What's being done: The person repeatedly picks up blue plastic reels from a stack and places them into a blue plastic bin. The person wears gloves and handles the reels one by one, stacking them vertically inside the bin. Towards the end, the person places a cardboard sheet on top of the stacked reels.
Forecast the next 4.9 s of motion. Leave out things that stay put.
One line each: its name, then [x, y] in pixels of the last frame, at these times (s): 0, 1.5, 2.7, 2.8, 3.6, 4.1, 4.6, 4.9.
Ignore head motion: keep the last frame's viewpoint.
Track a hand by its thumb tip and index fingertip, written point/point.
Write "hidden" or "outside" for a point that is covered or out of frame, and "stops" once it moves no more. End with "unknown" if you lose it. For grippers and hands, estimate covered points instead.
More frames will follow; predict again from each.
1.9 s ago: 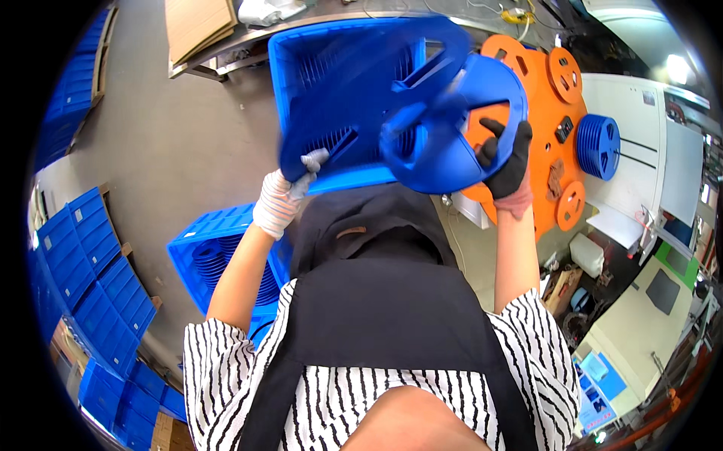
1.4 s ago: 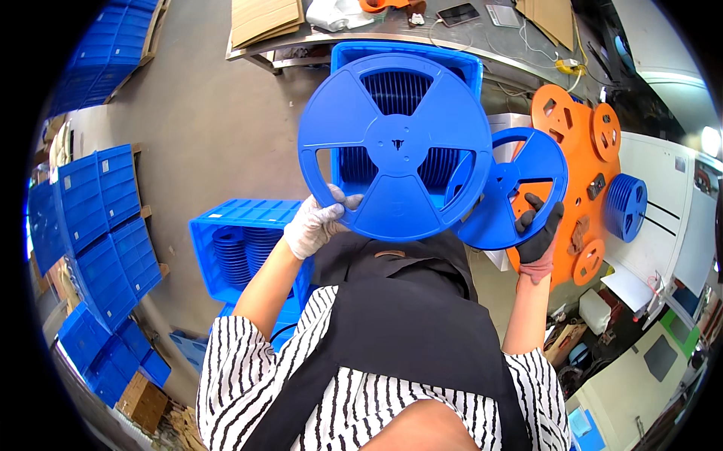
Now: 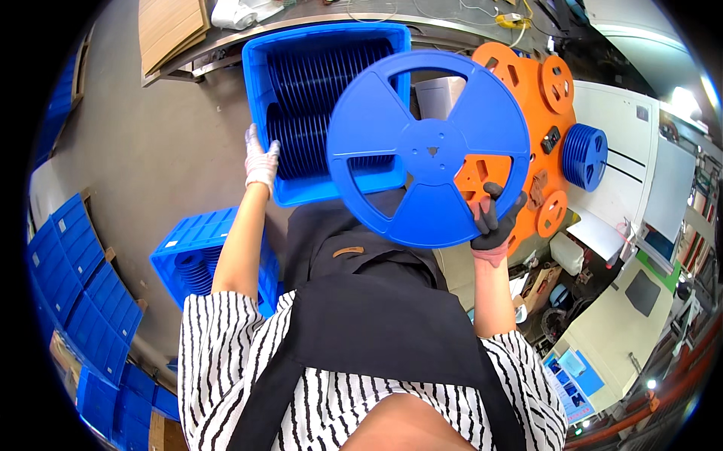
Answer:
blue plastic reel: [429, 150] [288, 162] [271, 126] [264, 121] hidden hidden hidden hidden
left hand: [276, 142]/[251, 124] [319, 187]/[320, 145] [277, 130]/[277, 128] [274, 125]/[271, 121] [257, 166]/[269, 166] [266, 270]/[269, 266] [274, 277]/[266, 271] [273, 281]/[266, 277]
right hand: [526, 195]/[485, 187] [347, 288]/[324, 223] [431, 189]/[415, 182] [434, 186]/[419, 179] [405, 201]/[390, 195] [293, 203]/[288, 199] [220, 253]/[222, 248] [194, 254]/[187, 240]

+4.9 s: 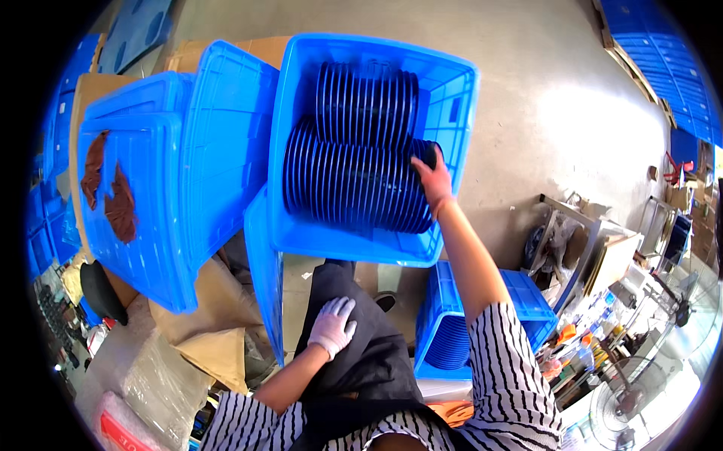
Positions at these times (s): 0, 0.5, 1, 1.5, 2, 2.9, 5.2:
stack of blue plastic reels: [400, 107] [395, 103] [397, 105] [478, 158] [497, 416] outside outside
left hand: [354, 322]/[352, 300] [355, 322]/[350, 301] [354, 320]/[350, 302] [351, 316]/[349, 301] [339, 332]/[335, 312] outside [530, 448]/[519, 446]
right hand: [414, 160]/[434, 147] [389, 116]/[414, 105] [401, 111]/[415, 107] [517, 224]/[520, 200] [490, 435]/[496, 429] outside outside

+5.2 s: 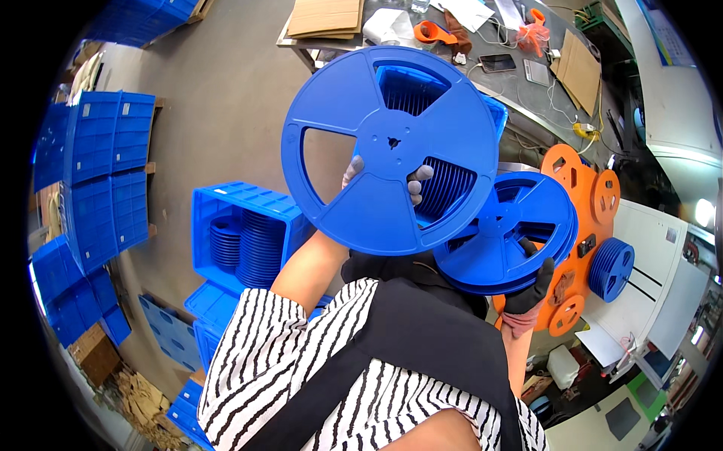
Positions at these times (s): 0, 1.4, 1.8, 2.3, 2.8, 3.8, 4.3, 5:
stack of blue plastic reels: [506, 231] [493, 220] [492, 218] [465, 210] [438, 215] [454, 198] [445, 201] [459, 225]
blue plastic reel: [390, 150] [363, 128] [374, 120] hidden hidden hidden hidden hidden
blue plastic reel: hidden hidden hidden hidden hidden hidden [402, 179] [344, 148]
left hand: [358, 153]/[421, 154] [365, 126]/[373, 136] [339, 150]/[349, 148] [387, 163]/[383, 133] [442, 221]/[441, 168] [358, 172]/[359, 154] [400, 205]/[392, 172] [317, 162]/[367, 161]
right hand: [552, 262]/[525, 242] [518, 245]/[504, 237] [536, 251]/[515, 241] [531, 270]/[515, 259] [508, 285]/[490, 275] [528, 274]/[508, 251] [441, 264]/[441, 246] [510, 257]/[486, 237]

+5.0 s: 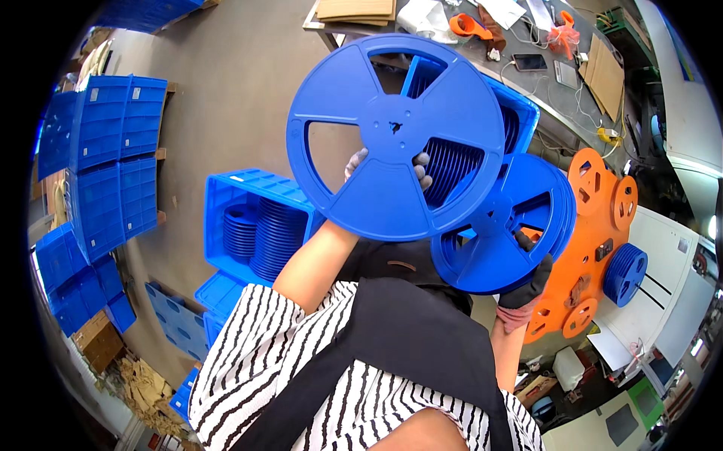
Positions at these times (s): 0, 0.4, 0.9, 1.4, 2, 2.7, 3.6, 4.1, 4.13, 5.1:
stack of blue plastic reels: [503, 223] [511, 220] [521, 217] [519, 218] [502, 216] [464, 220] [492, 223] [508, 217] [510, 219] [529, 238]
blue plastic reel: [395, 135] [385, 122] [394, 117] [390, 115] hidden hidden hidden hidden hidden hidden
left hand: [366, 148]/[418, 151] [388, 134]/[405, 131] [395, 126]/[394, 121] [392, 119]/[396, 124] [357, 131]/[356, 127] [456, 210]/[457, 161] [405, 245]/[413, 255] [444, 230]/[445, 204] [453, 234]/[446, 195] [318, 182]/[416, 169]
right hand: [551, 258]/[528, 236] [551, 249]/[526, 236] [542, 246]/[529, 237] [541, 247]/[526, 241] [568, 272]/[555, 257] [543, 287]/[526, 271] [563, 280]/[544, 263] [567, 296]/[550, 273] [565, 300]/[547, 276] [564, 281]/[566, 260]

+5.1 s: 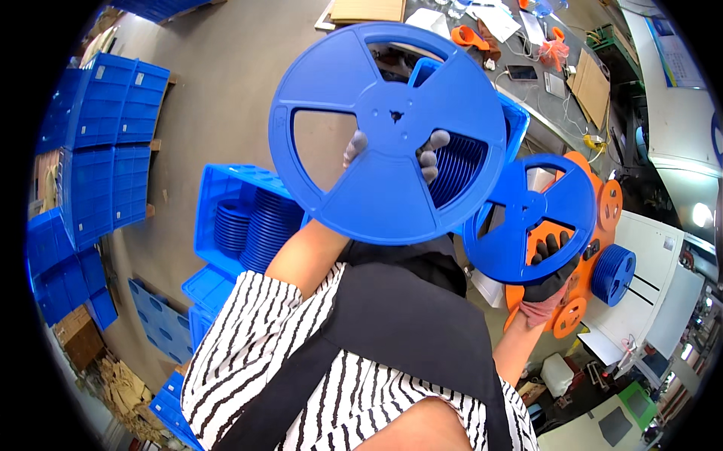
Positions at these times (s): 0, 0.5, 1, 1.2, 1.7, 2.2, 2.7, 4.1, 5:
stack of blue plastic reels: [529, 216] [525, 190] [440, 168] [445, 169] [441, 185] [433, 175] [454, 155] [394, 131] [412, 108]
blue plastic reel: [389, 131] [350, 126] hidden hidden hidden hidden hidden hidden hidden
left hand: [358, 132]/[440, 134] [350, 133]/[390, 119] [423, 194]/[475, 183] [424, 193]/[473, 185] [425, 195]/[460, 203] [416, 179]/[462, 192] [421, 156]/[446, 155] [390, 139]/[419, 137] [424, 121]/[415, 120]
right hand: [564, 253]/[564, 236] [565, 272]/[571, 245] [517, 242]/[526, 228] [550, 232]/[565, 216] [429, 244]/[427, 189] [538, 203]/[543, 187] [534, 206]/[528, 196] [532, 150]/[526, 141] [421, 124]/[420, 109]

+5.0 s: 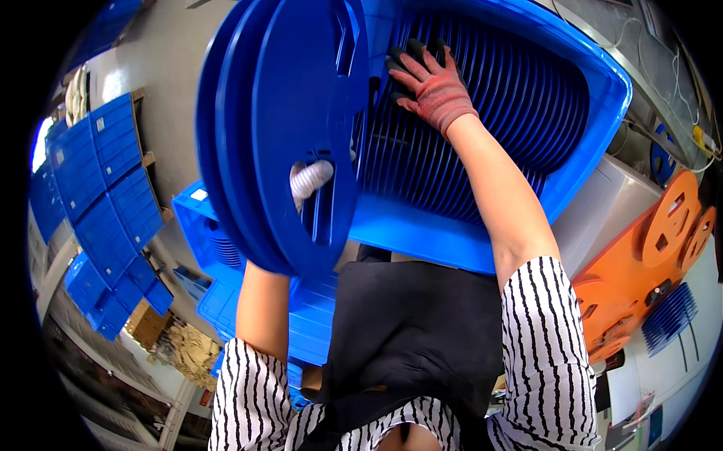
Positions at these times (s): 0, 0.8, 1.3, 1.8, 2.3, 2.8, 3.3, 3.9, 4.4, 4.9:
stack of blue plastic reels: [305, 130] [344, 97] [344, 91] [373, 61] hidden hidden hidden hidden hidden hidden
left hand: [331, 170]/[336, 143] [343, 104]/[331, 100] [336, 94]/[333, 98] [333, 89]/[339, 98] [365, 87]/[343, 46] [406, 79]/[377, 41] [365, 232]/[356, 203] [277, 265]/[273, 242] [218, 123]/[218, 110] outside

